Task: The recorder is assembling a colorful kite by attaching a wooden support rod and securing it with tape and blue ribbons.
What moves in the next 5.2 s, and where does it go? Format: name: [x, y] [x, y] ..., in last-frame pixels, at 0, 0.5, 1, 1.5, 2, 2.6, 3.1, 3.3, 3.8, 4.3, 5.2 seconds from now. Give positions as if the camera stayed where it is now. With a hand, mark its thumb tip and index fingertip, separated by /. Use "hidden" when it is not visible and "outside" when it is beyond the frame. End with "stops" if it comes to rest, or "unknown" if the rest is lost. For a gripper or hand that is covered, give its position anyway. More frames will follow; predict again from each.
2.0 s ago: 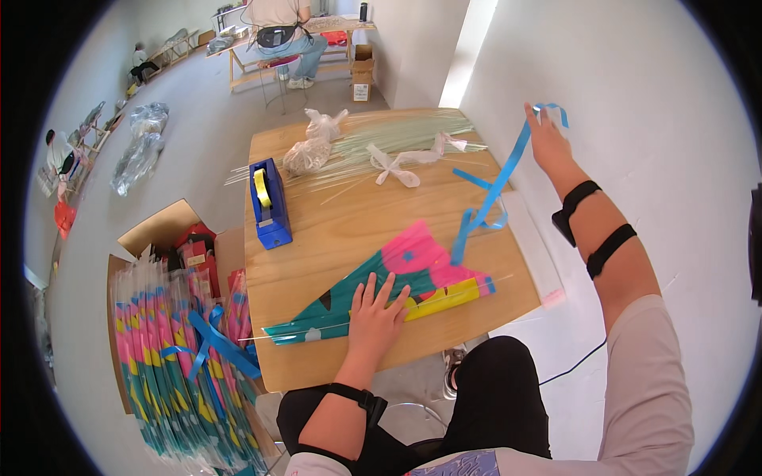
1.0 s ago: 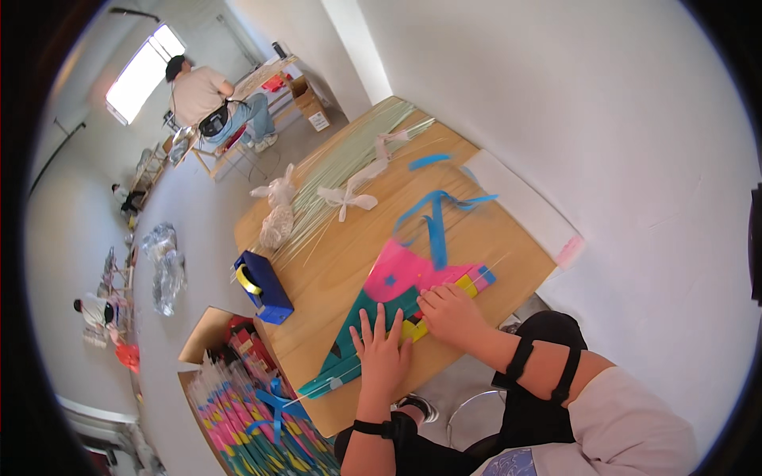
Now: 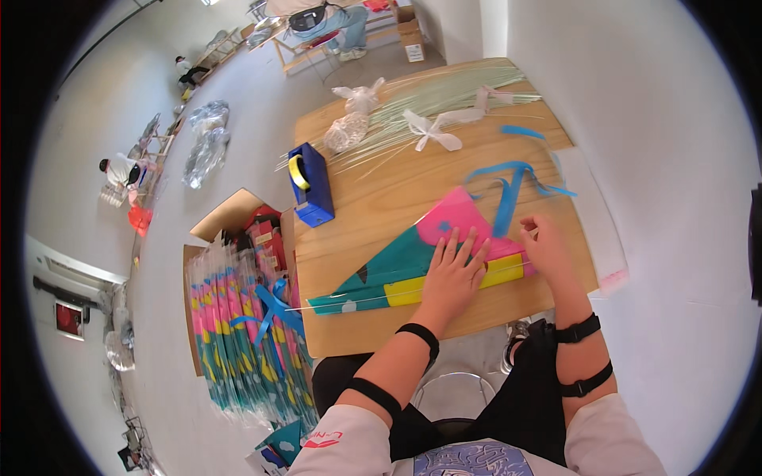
left hand: [483, 268]/[487, 240] [438, 262]/[443, 247] [361, 292]/[357, 284] [459, 268]/[461, 240] [471, 268]/[477, 238] [476, 271]/[484, 240] [478, 271]/[484, 240] [478, 270]/[483, 240] [478, 270]/[484, 240] [479, 264]/[482, 240] [485, 240]/[478, 239]
right hand: [522, 232]/[519, 225] [467, 268]/[475, 256] [459, 273]/[463, 261] [461, 272]/[464, 262] [502, 222]/[509, 219] [495, 230]/[503, 224] [505, 247]/[507, 239] [510, 250]/[510, 244] [518, 227]/[519, 223] [542, 194]/[544, 187] [499, 225]/[501, 223]

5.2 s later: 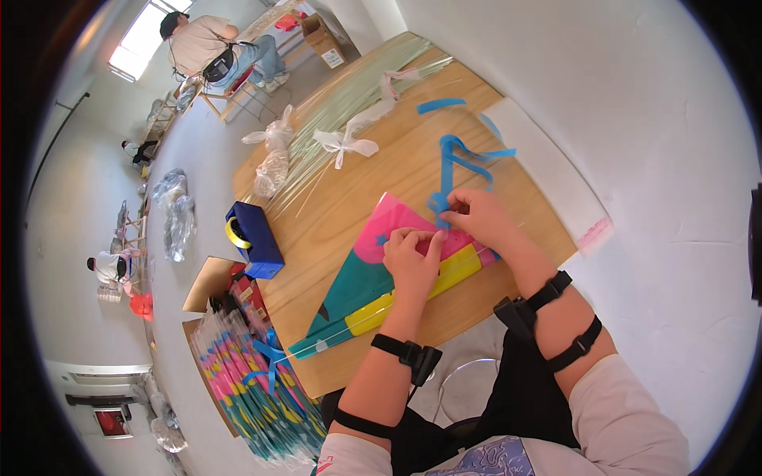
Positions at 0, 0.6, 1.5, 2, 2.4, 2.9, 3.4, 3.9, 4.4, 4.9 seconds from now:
left hand: [435, 236]/[428, 237] [438, 237]/[428, 242] [438, 236]/[428, 246] [437, 238]/[424, 242] [430, 238]/[419, 235] [432, 237]/[416, 233] [434, 237]/[425, 232] [437, 226]/[425, 220] [446, 226]/[435, 214] [443, 219]/[433, 218]
right hand: [443, 217]/[446, 212] [445, 199]/[453, 195] [443, 201]/[448, 198] [442, 201]/[447, 198] [441, 201]/[447, 198] [441, 204]/[446, 196] [442, 212]/[450, 213] [451, 207]/[452, 204] [455, 218]/[450, 213] [462, 206]/[460, 198]

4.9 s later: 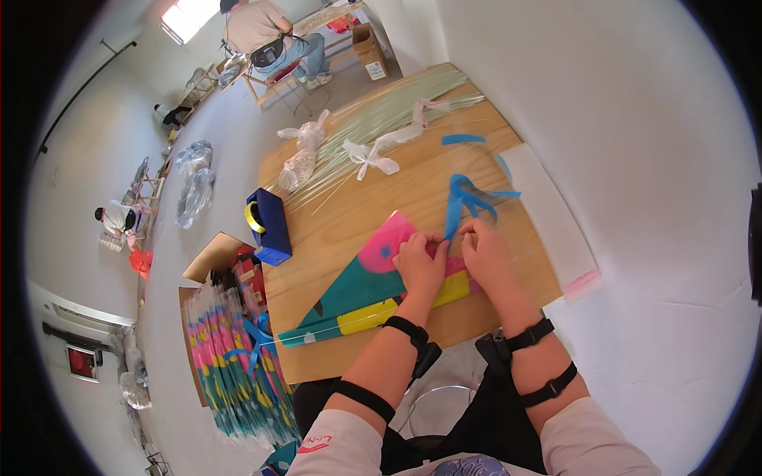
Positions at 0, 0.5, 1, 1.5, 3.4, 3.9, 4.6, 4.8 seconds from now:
colorful folded kite: [387, 283] [386, 285] [384, 286] [387, 284] [389, 288] [384, 289] [374, 290] [372, 290]
blue ribbon tail: [462, 194] [460, 197] [447, 201] [479, 202] [400, 238] [364, 276] [345, 292] [343, 292]
left hand: [446, 244]/[436, 242] [443, 245]/[433, 229] [441, 247]/[431, 229] [446, 251]/[440, 236] [354, 250]/[356, 247] [295, 293]/[302, 286] [261, 314]/[267, 309] [268, 318]/[270, 314]
right hand: [464, 236]/[464, 228] [448, 233]/[454, 228] [438, 227]/[443, 217] [489, 198]/[490, 185] [443, 245]/[450, 241] [439, 267]/[447, 245] [448, 268]/[454, 251] [451, 271]/[455, 256]

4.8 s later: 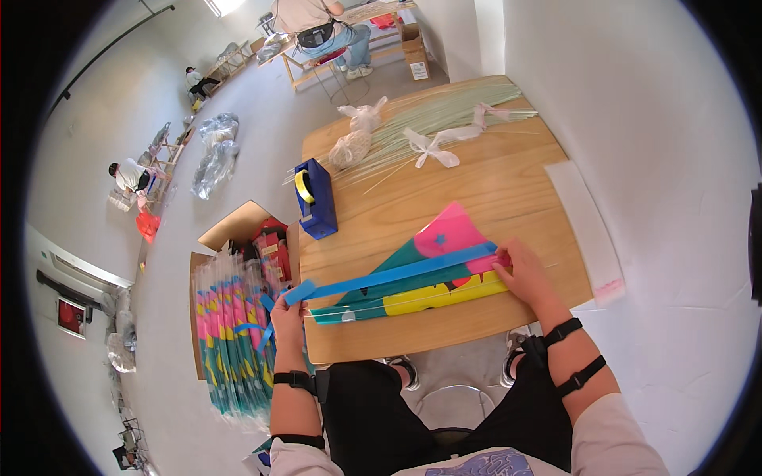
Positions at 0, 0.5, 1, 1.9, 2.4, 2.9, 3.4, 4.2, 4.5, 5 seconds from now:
left hand: [297, 293]/[299, 289] [300, 296]/[296, 292] [303, 294]/[300, 291] [353, 292]/[346, 270] [435, 294]/[423, 261] [435, 299]/[420, 274] [430, 307]/[404, 276] [421, 307]/[397, 278] [429, 310]/[399, 281] [435, 300]/[404, 277]
right hand: [496, 266]/[502, 252] [500, 266]/[492, 251] [503, 265]/[493, 252] [503, 266]/[494, 255] [505, 264]/[496, 253] [509, 264]/[498, 252] stops

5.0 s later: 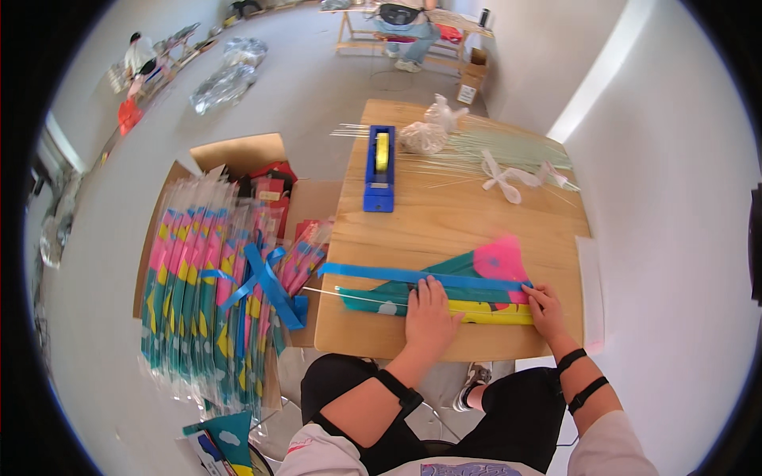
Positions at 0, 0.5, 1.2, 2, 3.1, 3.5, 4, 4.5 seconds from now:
blue ribbon tail: [419, 277] [409, 272] [459, 267] [470, 277] stops
right hand: [530, 299]/[525, 287] [411, 281]/[412, 255] [474, 253]/[481, 256] [498, 274]/[503, 269] [517, 282]/[526, 283] [513, 280]/[526, 284] [500, 300]/[509, 276] [481, 313]/[492, 279]

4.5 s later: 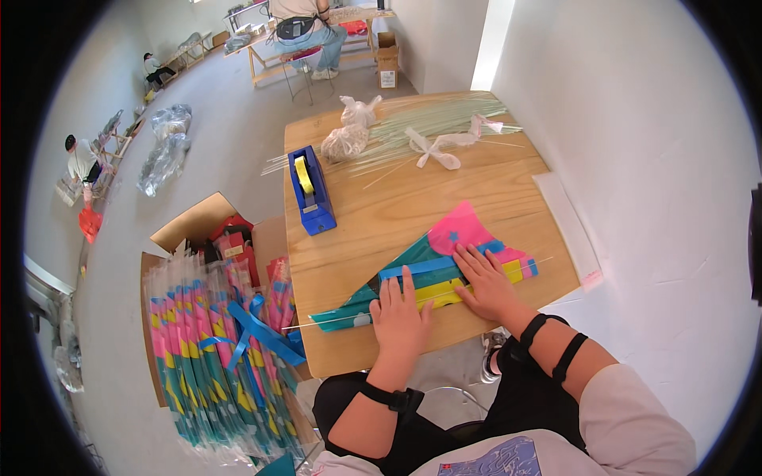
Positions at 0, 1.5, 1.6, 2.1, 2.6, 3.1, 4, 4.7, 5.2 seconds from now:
colorful folded kite: [429, 274] [431, 274] [431, 273] [431, 271] [428, 264] [426, 261] stops
left hand: [427, 301]/[401, 271] [410, 302]/[388, 274] [409, 302]/[388, 274] [415, 317]/[394, 277] [395, 306]/[390, 278] [381, 276]/[378, 268] [428, 298]/[424, 265] [427, 289]/[419, 261] [429, 289]/[422, 260]
right hand: [459, 288]/[458, 252] [452, 288]/[454, 252] [452, 288]/[454, 252] [454, 288]/[455, 255] [464, 287]/[457, 266] [456, 257]/[458, 250] [457, 254]/[462, 249] [446, 298]/[438, 265] [490, 250]/[488, 246]

